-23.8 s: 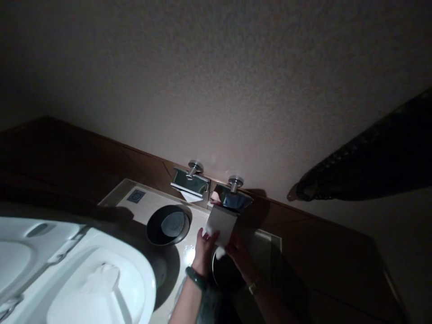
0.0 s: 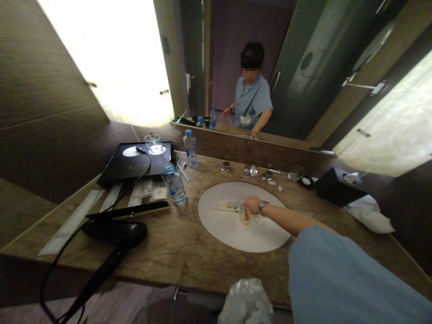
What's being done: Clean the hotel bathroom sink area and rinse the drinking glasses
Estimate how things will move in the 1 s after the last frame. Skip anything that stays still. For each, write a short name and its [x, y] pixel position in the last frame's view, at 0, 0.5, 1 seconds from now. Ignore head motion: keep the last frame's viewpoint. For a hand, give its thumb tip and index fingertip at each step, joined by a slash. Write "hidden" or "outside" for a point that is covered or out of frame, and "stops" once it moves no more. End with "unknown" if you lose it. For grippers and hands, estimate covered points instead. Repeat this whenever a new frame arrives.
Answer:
clear drinking glass: [247, 214] [259, 226] [262, 229]
right hand: [245, 210]/[249, 210] [261, 226]/[262, 221] [271, 228]/[267, 226]

